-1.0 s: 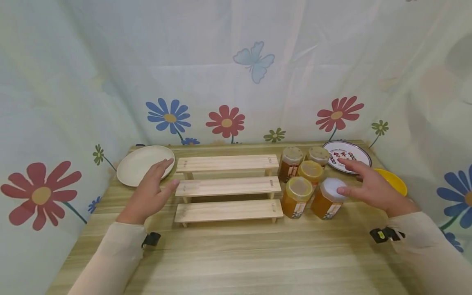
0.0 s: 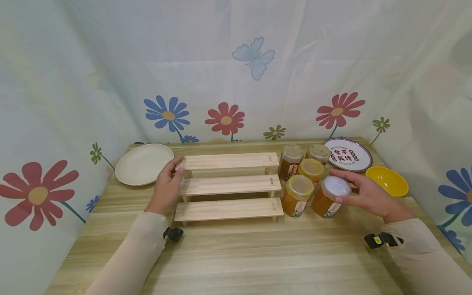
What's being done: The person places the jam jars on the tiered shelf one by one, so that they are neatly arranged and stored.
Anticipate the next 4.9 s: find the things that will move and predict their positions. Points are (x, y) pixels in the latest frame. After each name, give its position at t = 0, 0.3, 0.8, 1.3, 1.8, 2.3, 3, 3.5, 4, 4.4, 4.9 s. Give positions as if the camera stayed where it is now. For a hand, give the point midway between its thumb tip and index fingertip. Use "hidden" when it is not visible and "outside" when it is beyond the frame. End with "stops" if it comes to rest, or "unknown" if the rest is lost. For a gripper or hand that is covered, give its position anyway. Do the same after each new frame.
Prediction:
amber jam jar with white lid: (330, 197) (330, 197) (331, 197) (331, 196) (336, 191) (340, 182) (309, 162) (289, 154) (278, 149) (277, 149) (273, 147)
right hand: (325, 183) (324, 183) (324, 184) (325, 182) (329, 177) (332, 163) (303, 141) (282, 135) (271, 133) (272, 134) (267, 131)

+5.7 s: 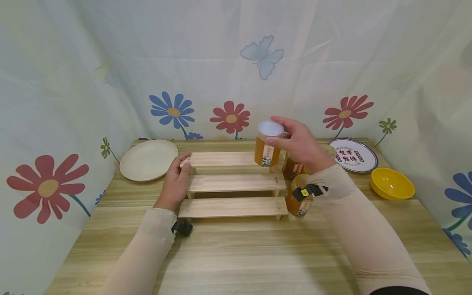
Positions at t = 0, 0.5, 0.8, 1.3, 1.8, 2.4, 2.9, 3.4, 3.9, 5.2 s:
amber jam jar with white lid: (269, 144) (262, 143) (258, 143) (252, 143) (242, 142) (231, 142) (221, 143) (209, 143) (202, 142) (201, 143)
right hand: (264, 129) (257, 128) (253, 128) (246, 127) (235, 127) (223, 128) (214, 127) (203, 127) (196, 127) (240, 143)

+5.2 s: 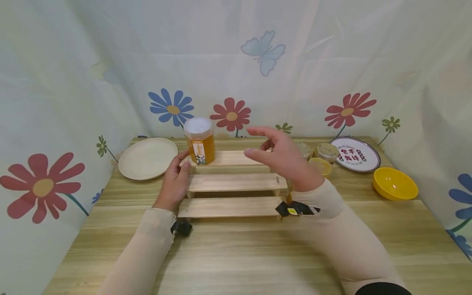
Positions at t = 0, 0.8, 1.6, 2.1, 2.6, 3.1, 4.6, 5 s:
amber jam jar with yellow lid: (306, 193) (306, 193) (306, 193) (306, 202) (305, 201) (307, 202) (291, 169) (291, 167)
right hand: (241, 141) (295, 172) (298, 185) (297, 187) (296, 188) (297, 188) (290, 153) (289, 151)

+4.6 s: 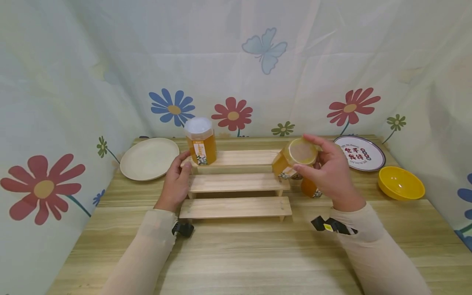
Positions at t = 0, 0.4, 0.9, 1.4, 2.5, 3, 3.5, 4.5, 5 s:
amber jam jar with yellow lid: (294, 160) (292, 158) (290, 155) (287, 152) (271, 144) (266, 140) stops
right hand: (293, 150) (291, 148) (290, 143) (286, 137) (266, 126) (263, 123) (263, 123) (280, 128) (304, 150)

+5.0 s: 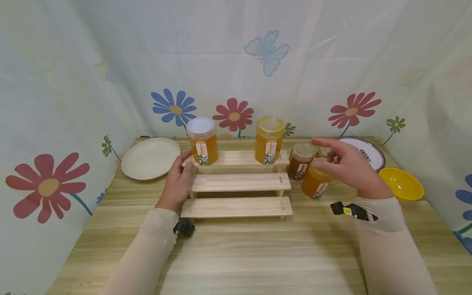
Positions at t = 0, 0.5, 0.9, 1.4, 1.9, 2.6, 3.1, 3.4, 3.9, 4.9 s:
amber jam jar with orange-yellow lid: (317, 179) (317, 179) (317, 179) (318, 179) (319, 179) (316, 181) (312, 180) (303, 176) (290, 174) (281, 172)
right hand: (305, 152) (311, 163) (312, 167) (312, 169) (312, 170) (309, 171) (307, 169) (298, 165) (287, 161) (278, 160)

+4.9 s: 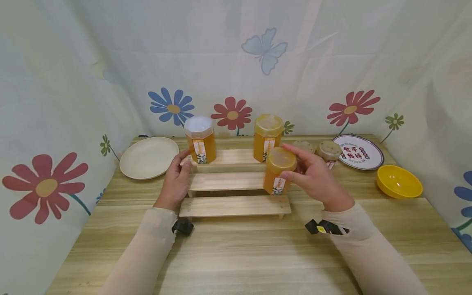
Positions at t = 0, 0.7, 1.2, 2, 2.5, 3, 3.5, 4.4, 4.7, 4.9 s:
amber jam jar with orange-yellow lid: (279, 171) (272, 171) (263, 172) (250, 171) (241, 169) (237, 168) stops
right hand: (276, 159) (268, 159) (259, 159) (246, 158) (237, 156) (233, 155) (233, 155) (265, 145) (294, 130) (297, 132)

